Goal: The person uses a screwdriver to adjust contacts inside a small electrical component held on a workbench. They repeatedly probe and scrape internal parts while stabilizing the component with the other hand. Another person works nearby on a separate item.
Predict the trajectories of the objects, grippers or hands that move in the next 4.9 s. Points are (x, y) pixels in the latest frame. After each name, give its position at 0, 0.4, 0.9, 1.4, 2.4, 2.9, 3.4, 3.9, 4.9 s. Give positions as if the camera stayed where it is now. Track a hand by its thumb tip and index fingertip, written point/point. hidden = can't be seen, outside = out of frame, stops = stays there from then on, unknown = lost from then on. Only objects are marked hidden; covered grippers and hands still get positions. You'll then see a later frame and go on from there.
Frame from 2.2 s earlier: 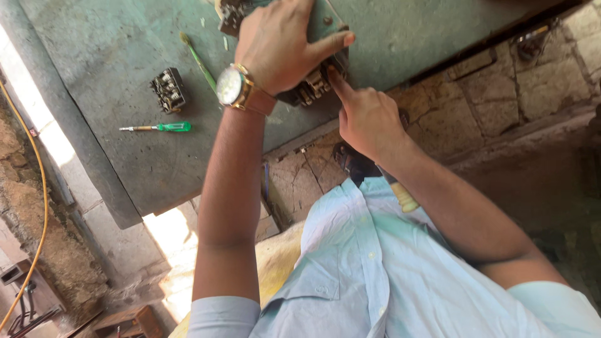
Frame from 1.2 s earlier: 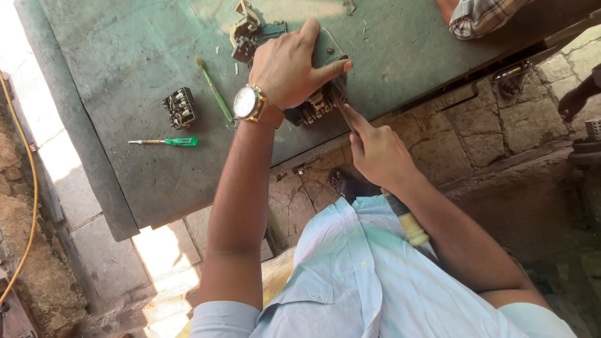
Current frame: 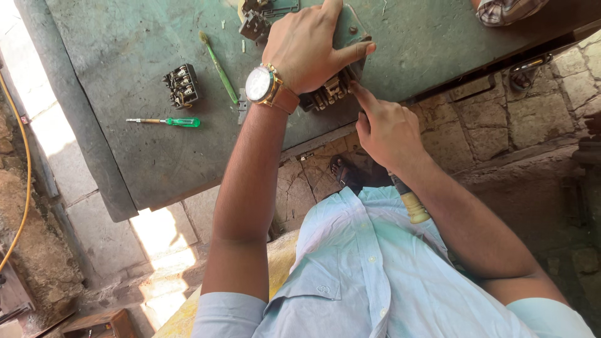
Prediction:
metal hand file with yellow handle: (381, 154) (381, 152) (383, 151) (383, 151) (454, 136) (493, 70) (456, 106) (418, 143) (384, 152)
left hand: (372, 49)/(332, 16) (375, 49)/(334, 17) (374, 50)/(333, 21) (374, 51)/(333, 22) (370, 52)/(325, 32) (367, 54)/(321, 37) (367, 55)/(323, 34) (373, 55)/(328, 29) (372, 51)/(331, 24)
right hand: (360, 119)/(354, 78) (358, 119)/(352, 80) (361, 116)/(353, 78) (359, 116)/(350, 79) (436, 98)/(443, 58) (492, 30)/outside outside (393, 133)/(382, 95) (360, 119)/(350, 84)

